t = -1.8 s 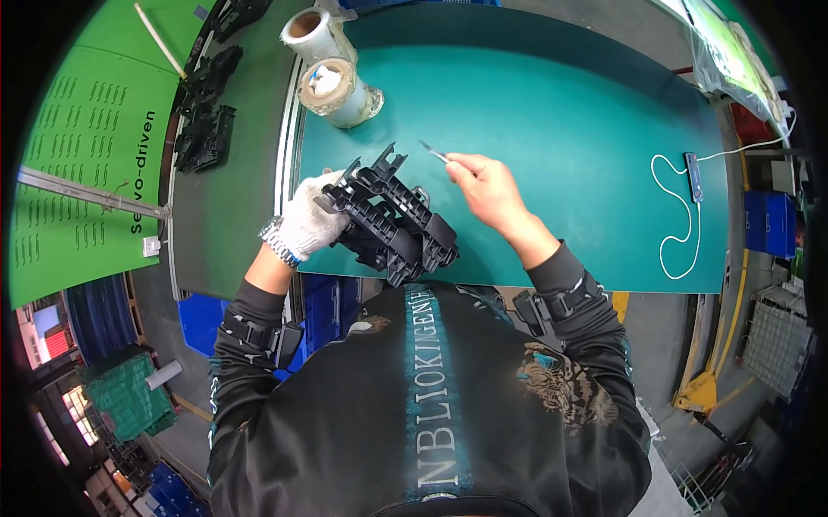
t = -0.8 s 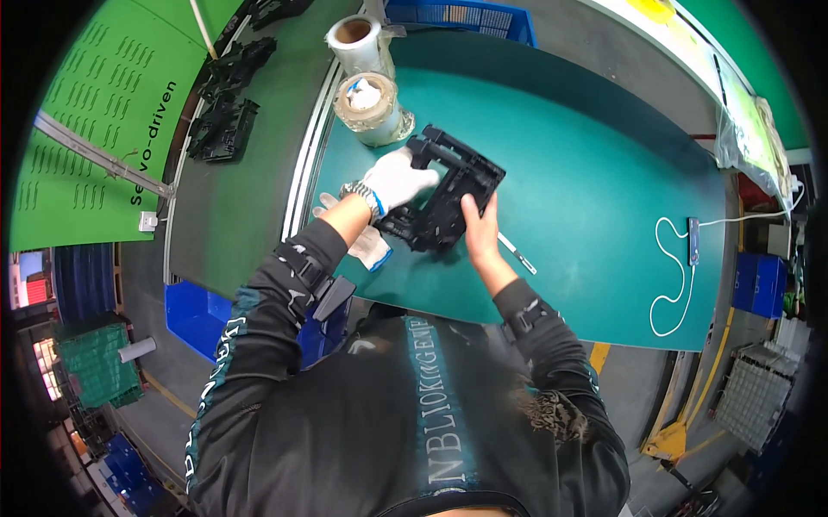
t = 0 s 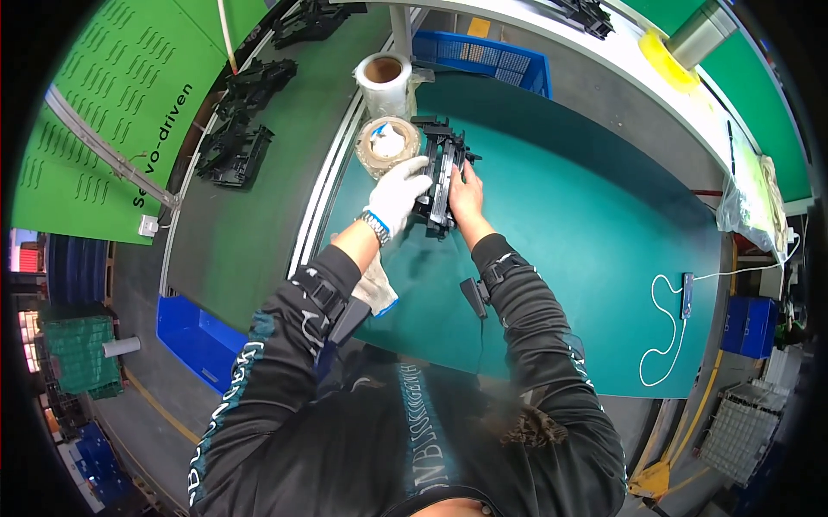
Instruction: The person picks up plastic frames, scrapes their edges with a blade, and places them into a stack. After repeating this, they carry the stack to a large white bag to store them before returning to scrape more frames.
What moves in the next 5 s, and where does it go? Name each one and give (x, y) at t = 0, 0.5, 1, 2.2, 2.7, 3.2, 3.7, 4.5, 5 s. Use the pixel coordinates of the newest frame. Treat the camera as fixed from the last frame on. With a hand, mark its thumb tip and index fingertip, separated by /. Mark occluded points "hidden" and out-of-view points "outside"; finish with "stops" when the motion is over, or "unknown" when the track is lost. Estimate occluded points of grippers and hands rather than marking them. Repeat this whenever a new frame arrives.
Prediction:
black plastic frame: (235, 155) (235, 155) (235, 155) (242, 169) (241, 200) (243, 228) (247, 229) (314, 260) (412, 276)
slim metal scraping blade: hidden hidden hidden (542, 312) (530, 325) (522, 319) (515, 312) (491, 309) (493, 298)
left hand: (432, 179)/(431, 163) (427, 174)/(422, 168) (419, 178)/(420, 187) (209, 159)/(208, 153) (231, 184)/(240, 170) (236, 195)/(246, 180) (250, 198)/(254, 183) (297, 224)/(302, 210) (380, 234)/(385, 220)
right hand: (454, 166)/(466, 162) (454, 169)/(461, 166) (458, 173)/(463, 169) (539, 332)/(554, 306) (513, 344)/(533, 322) (508, 336)/(528, 316) (499, 331)/(521, 312) (494, 323)/(498, 316) (490, 311)/(491, 307)

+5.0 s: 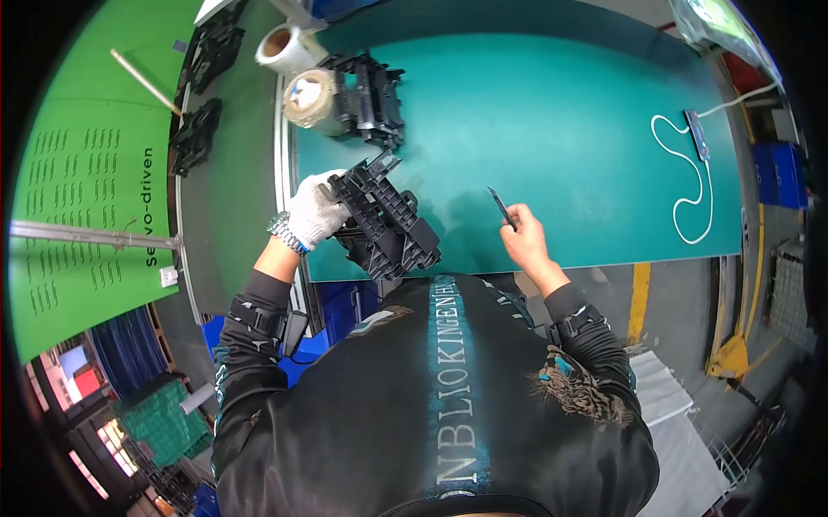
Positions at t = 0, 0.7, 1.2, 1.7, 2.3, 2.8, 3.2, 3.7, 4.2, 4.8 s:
black plastic frame: (384, 222) (426, 219) (434, 226) (429, 215) (462, 167) (423, 111) (419, 120) (420, 120) (419, 123) (444, 114)
slim metal scraping blade: (505, 211) (485, 186) (484, 192) (551, 184) (569, 229) stops
left hand: (360, 195)/(360, 180) (403, 205)/(392, 192) (410, 215)/(408, 196) (413, 189)/(396, 184) (467, 151)/(446, 164) (420, 83)/(422, 93) (424, 110)/(404, 130) (435, 106)/(403, 127) (424, 139)/(395, 129) (363, 296)/(363, 290)
right hand: (506, 225)/(507, 220) (475, 201)/(470, 189) (463, 198)/(456, 188) (533, 203)/(534, 187) (487, 165)/(489, 166) (444, 93)/(455, 91) (431, 101)/(450, 96) (426, 111)/(449, 96) (427, 117)/(447, 102) (578, 218)/(589, 202)

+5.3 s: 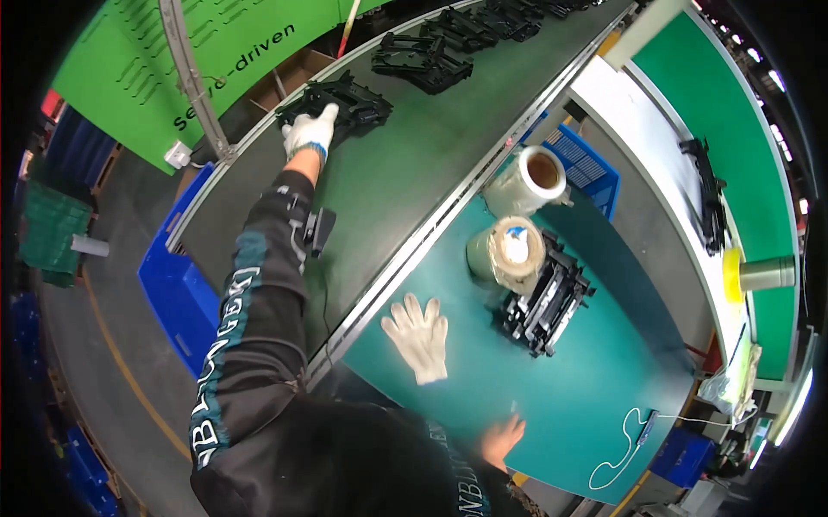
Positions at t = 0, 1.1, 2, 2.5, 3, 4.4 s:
black plastic frame: (339, 107) (349, 201) (523, 388) (587, 409) (586, 410) (596, 309)
slim metal scraping blade: (514, 412) (515, 398) (524, 404) (591, 390) (580, 380) (541, 407)
left hand: (333, 111)/(306, 121) (335, 187)/(335, 175) (413, 278)/(426, 257) (493, 324)/(501, 309) (508, 335)/(515, 323) (602, 297)/(583, 273)
right hand: (498, 424)/(520, 415) (500, 414)/(523, 403) (508, 401)/(512, 396) (552, 375)/(557, 361) (558, 371)/(561, 356) (579, 284)/(579, 285)

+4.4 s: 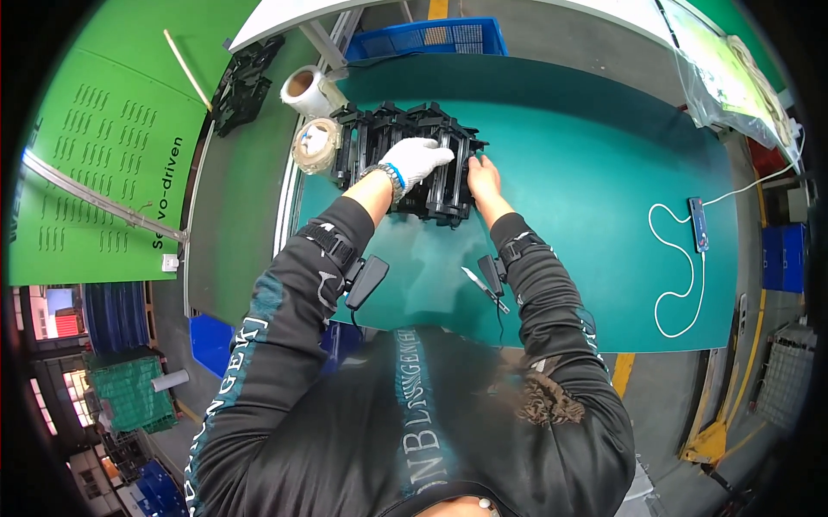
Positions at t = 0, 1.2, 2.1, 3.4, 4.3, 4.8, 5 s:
black plastic frame: (445, 172) (457, 176) (440, 199) stops
black plastic frame: (239, 102) (239, 102) (239, 102) (189, 300) (204, 346) (221, 313) (220, 306)
slim metal scraping blade: (485, 290) (485, 290) (458, 316) hidden (432, 324) (439, 321) (438, 317)
left hand: (454, 156)/(437, 148) (447, 182)/(433, 162) (306, 280)/(309, 275) (218, 306)/(222, 295) (227, 353)/(229, 352) (233, 291)/(235, 277) (231, 289)/(234, 277)
right hand: (467, 157)/(483, 156) (470, 167)/(480, 154) (469, 317)/(477, 313) (440, 335)/(447, 338) (454, 321)/(464, 324) (452, 309)/(460, 311) (452, 307)/(460, 308)

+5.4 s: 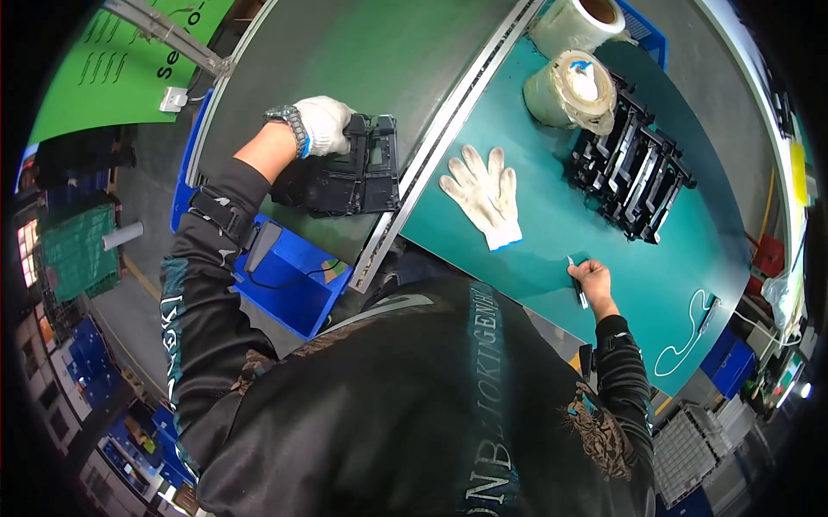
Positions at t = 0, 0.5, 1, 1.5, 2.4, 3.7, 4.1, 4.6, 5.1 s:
black plastic frame: (343, 168) (439, 227) (601, 298) (656, 328) (634, 316) (641, 327) (642, 325) (637, 320) (631, 292)
slim metal scraping blade: (577, 282) (582, 277) (576, 289) (655, 284) (635, 278) (636, 282) (639, 281) (638, 263) (644, 286)
left hand: (344, 142)/(348, 126) (383, 182)/(394, 156) (543, 229)/(564, 214) (608, 259)/(623, 250) (612, 269)/(622, 254) (622, 278)/(628, 268) (624, 280)/(631, 272) (618, 280)/(625, 273) (638, 266)/(627, 244)
right hand: (571, 268)/(580, 275) (581, 276)/(587, 281) (579, 294)/(582, 289) (655, 285)/(655, 273) (626, 283)/(635, 264) (639, 294)/(640, 278) (644, 293)/(644, 275) (637, 275)/(637, 261) (636, 301)/(643, 295)

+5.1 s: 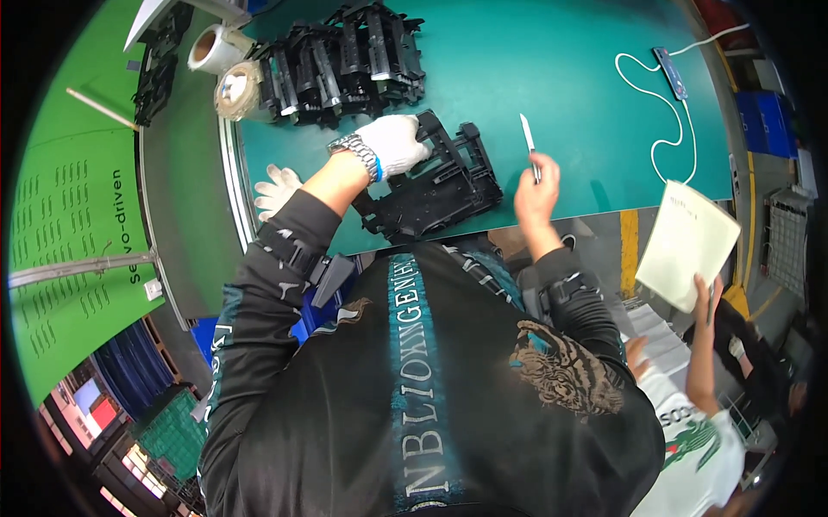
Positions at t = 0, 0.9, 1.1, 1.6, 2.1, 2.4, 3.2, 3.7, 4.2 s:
black plastic frame: (431, 182) (469, 172) (496, 165) (511, 125) (492, 76) (456, 64) (439, 55) stops
left hand: (428, 149)/(411, 142) (495, 139)/(480, 142) (503, 125)/(505, 130) (510, 116)/(500, 72) (477, 70)/(475, 48) (442, 50)/(441, 42) (409, 50)/(404, 39) (390, 183)/(390, 171) (351, 201)/(353, 206)
right hand: (530, 171)/(533, 158) (510, 184)/(514, 186) (539, 165)/(529, 163) (552, 133)/(545, 125) (513, 82)/(508, 82) (470, 54)/(485, 57) (472, 46)/(476, 48) (568, 113)/(569, 116) (522, 175)/(541, 159)

